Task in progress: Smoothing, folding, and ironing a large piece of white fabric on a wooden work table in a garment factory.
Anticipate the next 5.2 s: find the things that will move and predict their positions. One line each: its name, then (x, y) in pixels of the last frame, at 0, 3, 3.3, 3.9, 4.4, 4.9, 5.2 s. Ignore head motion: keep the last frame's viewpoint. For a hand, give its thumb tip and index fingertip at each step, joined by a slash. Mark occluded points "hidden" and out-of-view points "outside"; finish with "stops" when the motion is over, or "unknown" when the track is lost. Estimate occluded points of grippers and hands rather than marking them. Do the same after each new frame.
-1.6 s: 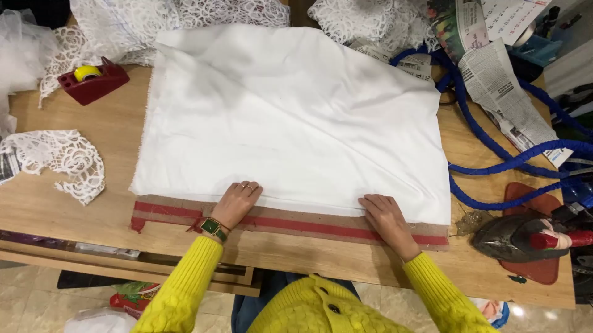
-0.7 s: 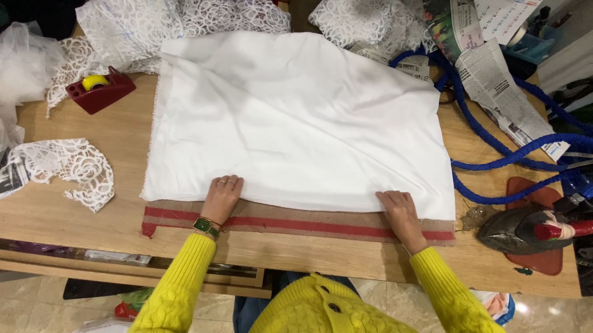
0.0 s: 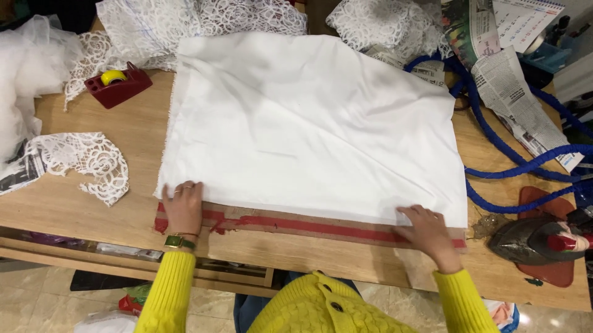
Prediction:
large white fabric: (310, 130) (295, 131) (286, 122) (282, 124) (278, 123) (276, 124) (270, 121)
steam iron with red handle and blue hose: (537, 241) (384, 213) (287, 187) (264, 171) (277, 183) (280, 184) (279, 180)
left hand: (197, 191)/(200, 187) (175, 227)/(170, 233) (214, 172)/(208, 153) (196, 167)/(189, 148) stops
right hand: (395, 229)/(398, 210) (389, 214)/(395, 172) (282, 192)/(280, 169) (239, 162)/(264, 149) (260, 187)/(278, 170) (263, 193)/(278, 171) (257, 183)/(281, 168)

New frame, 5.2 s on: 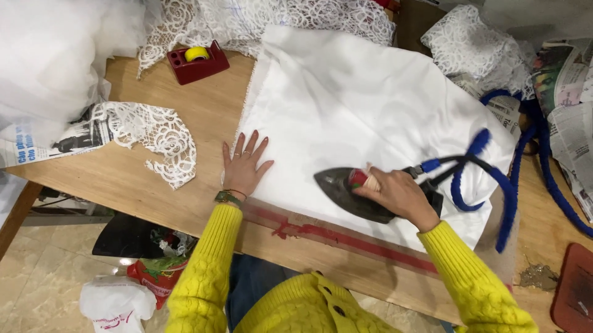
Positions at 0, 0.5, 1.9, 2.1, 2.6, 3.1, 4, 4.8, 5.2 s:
large white fabric: (366, 131) (365, 130) (354, 133) stops
steam iron with red handle and blue hose: (364, 191) (372, 225) (285, 183) (284, 185) (286, 177) (297, 148) (291, 146) (314, 215) (428, 267)
left hand: (273, 160)/(268, 140) (272, 161)/(267, 140) (250, 222)/(248, 219) (247, 220)/(244, 213) (256, 218)/(242, 193) (256, 218)/(239, 189) (252, 222)/(234, 201) (239, 221)/(226, 201) (236, 213)/(225, 202)
right hand: (353, 194)/(371, 181) (365, 249)/(376, 228) (255, 193)/(274, 176) (256, 197)/(274, 180) (256, 181)/(276, 164) (264, 135)/(289, 125) (256, 134)/(281, 128) (295, 240)/(311, 222) (433, 307)/(437, 273)

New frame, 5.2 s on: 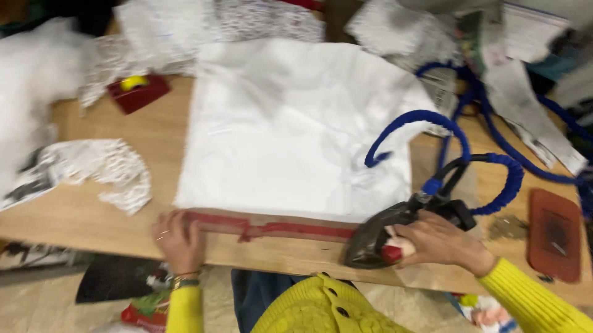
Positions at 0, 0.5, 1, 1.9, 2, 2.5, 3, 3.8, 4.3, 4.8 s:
large white fabric: (301, 131) (301, 131) (301, 131) (317, 134) (313, 136) (293, 180) (241, 181) (241, 177) (285, 201) (259, 178)
steam iron with red handle and blue hose: (397, 236) (541, 247) stops
left hand: (198, 221)/(184, 212) (200, 215)/(183, 208) (198, 212)/(182, 208) (181, 181)/(176, 179) (167, 188)/(159, 186) (144, 250)/(120, 250) (264, 235)/(284, 226) (260, 237)/(281, 228) (134, 228)/(132, 209) unknown
right hand: (395, 268)/(396, 236) (560, 237)/(560, 245) (513, 233)/(529, 206) (425, 206)/(426, 201) (430, 216)/(432, 213) (442, 280)/(439, 289) (296, 286)/(292, 276) (306, 265)/(308, 266) (525, 276)/(525, 282) (540, 224)/(545, 232)

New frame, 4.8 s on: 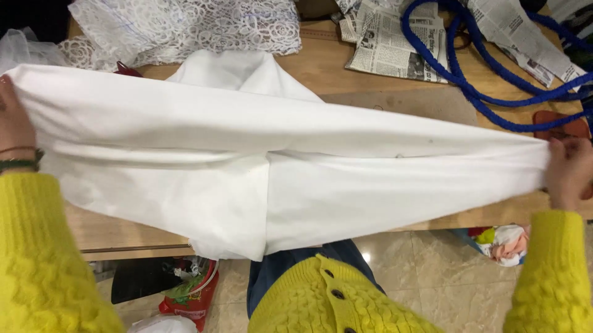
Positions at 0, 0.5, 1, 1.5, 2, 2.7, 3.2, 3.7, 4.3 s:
large white fabric: (264, 153) (271, 162) (275, 158) (280, 157) (278, 156) (275, 157) (303, 157) (311, 170) (307, 172)
right hand: (553, 138)/(559, 145) (464, 199)/(477, 197) (474, 192)/(480, 191) (486, 191)/(482, 197) (539, 226)/(531, 229) (476, 223)/(474, 226) (498, 229)/(491, 234) outside (529, 207)/(541, 211)

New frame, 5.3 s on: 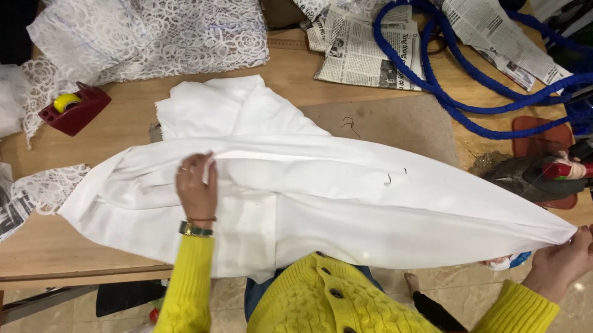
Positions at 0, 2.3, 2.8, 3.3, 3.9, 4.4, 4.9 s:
large white fabric: (283, 185) (258, 204) (241, 161) (214, 90) (229, 125) (239, 136) (251, 146)
left hand: (209, 162)/(210, 154) (138, 259)/(136, 257) unknown

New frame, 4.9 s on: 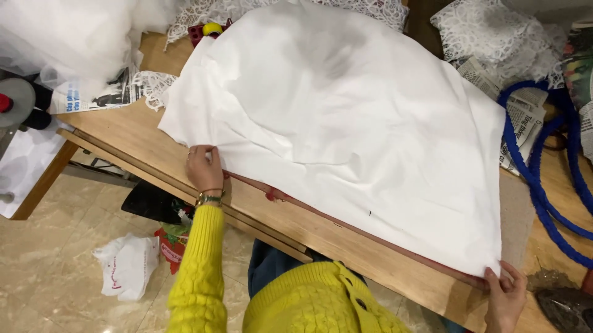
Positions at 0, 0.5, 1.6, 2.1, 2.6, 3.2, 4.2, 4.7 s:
large white fabric: (338, 139) (333, 140) (332, 127) (397, 45) (410, 64) (367, 113) (357, 135) (356, 134)
left hand: (214, 148)/(214, 150) (186, 180)/(184, 180) (182, 175)/(189, 172) outside (211, 42)/(215, 39) (216, 131)/(211, 139) (331, 177)/(330, 154) (335, 178)/(326, 156)
right hand: (489, 267)/(503, 264) (492, 267)/(502, 264) (518, 279)/(520, 276) unknown

